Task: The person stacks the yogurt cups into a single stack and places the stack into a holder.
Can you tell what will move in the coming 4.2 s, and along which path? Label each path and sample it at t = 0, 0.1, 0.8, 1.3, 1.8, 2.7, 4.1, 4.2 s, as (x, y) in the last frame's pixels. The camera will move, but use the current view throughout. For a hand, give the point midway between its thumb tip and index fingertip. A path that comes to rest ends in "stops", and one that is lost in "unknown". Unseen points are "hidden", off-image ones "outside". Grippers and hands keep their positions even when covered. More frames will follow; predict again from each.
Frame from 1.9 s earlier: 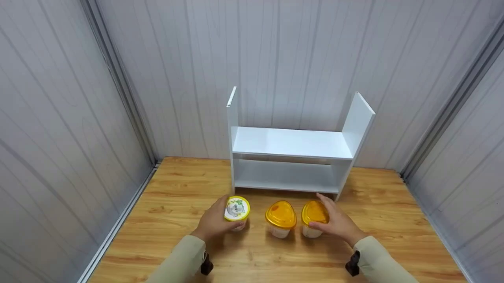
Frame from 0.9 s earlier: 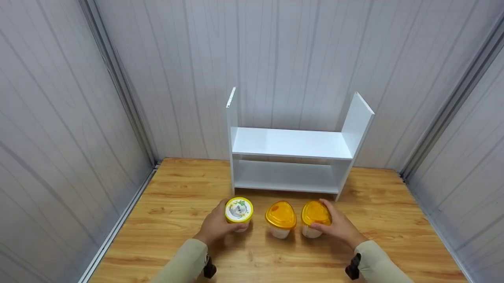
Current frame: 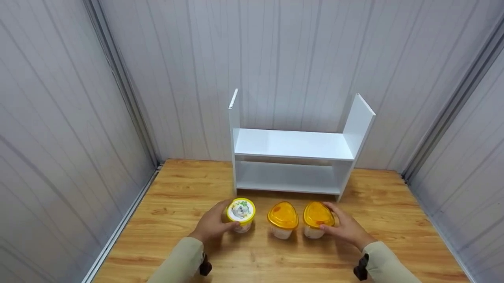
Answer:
yogurt cup with orange triangular lid: (317, 219) (317, 219) (317, 218) (317, 217) (317, 217) (319, 216) (315, 188) (313, 187)
right hand: (317, 213) (317, 213) (317, 213) (317, 212) (317, 211) (319, 207) (314, 181) (312, 179)

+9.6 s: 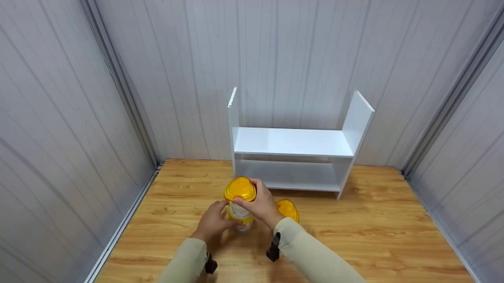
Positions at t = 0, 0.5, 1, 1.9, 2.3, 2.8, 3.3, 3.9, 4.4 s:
yogurt cup with orange triangular lid: (286, 214) (286, 214) (286, 214) (286, 214) (286, 214) (283, 216) (283, 216) (281, 210) (280, 204)
right hand: (238, 188) (245, 185) (260, 184) (277, 195) (280, 202) (282, 208) (281, 209) (280, 202) (278, 194)

